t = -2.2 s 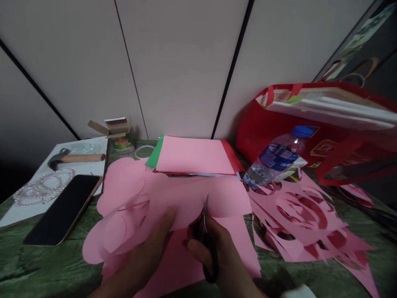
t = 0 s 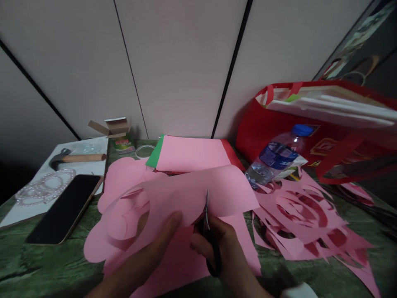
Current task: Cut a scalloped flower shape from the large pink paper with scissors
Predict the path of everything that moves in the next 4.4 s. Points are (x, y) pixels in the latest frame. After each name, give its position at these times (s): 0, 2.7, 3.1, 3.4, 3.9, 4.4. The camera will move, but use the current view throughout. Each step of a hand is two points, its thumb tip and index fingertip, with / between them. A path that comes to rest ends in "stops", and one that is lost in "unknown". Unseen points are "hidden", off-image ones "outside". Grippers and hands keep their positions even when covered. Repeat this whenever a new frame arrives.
black-handled scissors: (207, 230) (201, 237) stops
large pink paper sheet with curved cutouts: (185, 199) (175, 199) stops
left hand: (173, 209)/(166, 212) (177, 215)/(175, 225) unknown
right hand: (188, 235)/(191, 231) (181, 249)/(184, 239) (182, 253)/(188, 241) (183, 250)/(188, 241) (183, 248)/(186, 241) (184, 252)/(188, 241)

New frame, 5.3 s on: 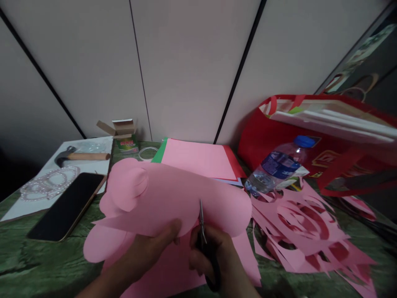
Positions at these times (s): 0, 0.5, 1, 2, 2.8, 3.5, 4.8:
large pink paper sheet with curved cutouts: (179, 199) (175, 199) (179, 202) (181, 201) (192, 199) stops
left hand: (176, 219)/(170, 240) (182, 217)/(184, 222) (186, 221)/(183, 231) (182, 220)/(177, 230) (178, 211)/(178, 212) (186, 222)/(188, 232) (182, 222)/(177, 234)
right hand: (180, 258)/(192, 250) (180, 259)/(189, 248) (185, 259)/(189, 247) (180, 262)/(190, 248) (182, 257)/(193, 252) (182, 262)/(190, 246) (179, 270)/(192, 254)

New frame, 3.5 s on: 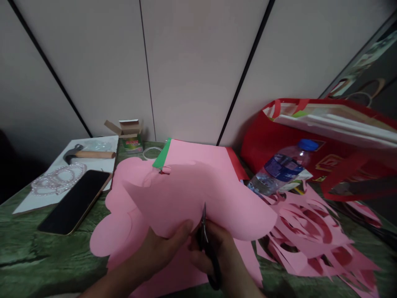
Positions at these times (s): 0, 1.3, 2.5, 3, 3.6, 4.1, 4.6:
left hand: (191, 219)/(193, 229) (187, 220)/(182, 231) (194, 221)/(196, 240) (195, 221)/(195, 241) (192, 220)/(192, 232) (192, 220)/(193, 231) (189, 219)/(190, 222)
right hand: (186, 258)/(193, 243) (183, 264)/(196, 250) (184, 265)/(193, 247) (183, 263)/(193, 247) (183, 266)/(195, 250) (183, 265)/(196, 250) (183, 264)/(197, 253)

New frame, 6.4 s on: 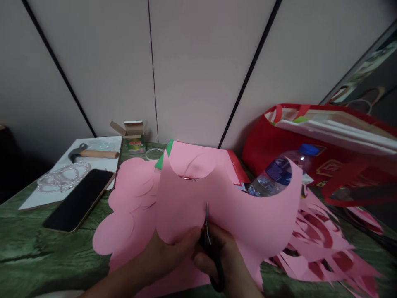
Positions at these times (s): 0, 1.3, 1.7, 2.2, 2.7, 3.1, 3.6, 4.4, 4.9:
large pink paper sheet with curved cutouts: (216, 207) (217, 205) (211, 208) (211, 208) (207, 209) (206, 208) (201, 206) (200, 206) (197, 206)
left hand: (198, 226)/(200, 230) (194, 219)/(198, 234) (197, 218)/(197, 234) (198, 222)/(200, 234) (197, 220)/(199, 224) (196, 218)/(194, 218) (192, 219)/(181, 231) (190, 218)/(181, 227) (192, 210)/(189, 215)
right hand: (188, 266)/(195, 248) (189, 260)/(199, 253) (188, 263)/(197, 249) (191, 259)/(196, 242) (191, 258)/(200, 243) (192, 258)/(202, 244) (192, 256)/(200, 245) (193, 253)/(201, 247) (191, 253)/(199, 249)

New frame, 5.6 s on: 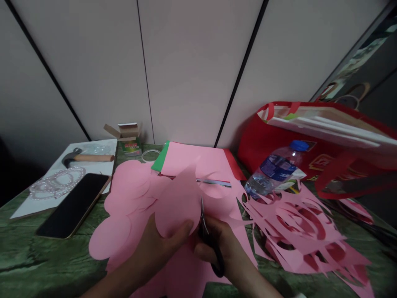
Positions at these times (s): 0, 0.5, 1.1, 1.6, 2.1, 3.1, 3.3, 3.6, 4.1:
large pink paper sheet with curved cutouts: (192, 207) (190, 207) (189, 205) (188, 204) (191, 199) (189, 206) stops
left hand: (193, 216)/(191, 209) (191, 215)/(189, 206) (188, 215)/(181, 223) (182, 215)/(174, 230) (189, 213)/(185, 237) (193, 221)/(185, 250) (193, 222)/(186, 250) (192, 221)/(184, 247) (189, 218)/(179, 246)
right hand: (192, 251)/(197, 239) (191, 250)/(199, 243) (191, 249)/(199, 245) (190, 250)/(199, 247) (191, 238)/(196, 244) (191, 246)/(195, 238) unknown

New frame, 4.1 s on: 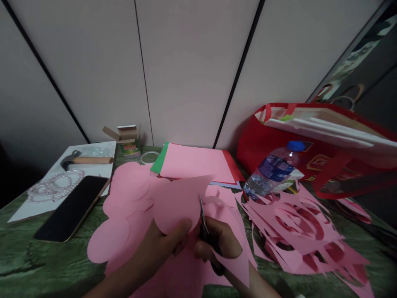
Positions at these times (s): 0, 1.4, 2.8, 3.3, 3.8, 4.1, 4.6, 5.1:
black-handled scissors: (206, 233) (201, 243) (205, 237) (206, 236) (205, 235) (207, 235) (204, 237) (205, 239)
large pink paper sheet with curved cutouts: (187, 207) (179, 208) (183, 212) (182, 211) (180, 210) (177, 209) (179, 211) (180, 214)
left hand: (188, 219)/(178, 248) (183, 213)/(177, 243) (188, 221)/(182, 250) (187, 220)/(180, 252) (186, 221)/(177, 251) (183, 218)/(175, 248) (187, 216)/(181, 247) (190, 219)/(186, 253)
right hand: (188, 250)/(197, 240) (189, 255)/(192, 255) (193, 255)/(198, 246) (193, 255)/(198, 247) (197, 250)/(198, 251) (196, 247)/(199, 252) (192, 257)/(192, 246) (191, 265)/(192, 250)

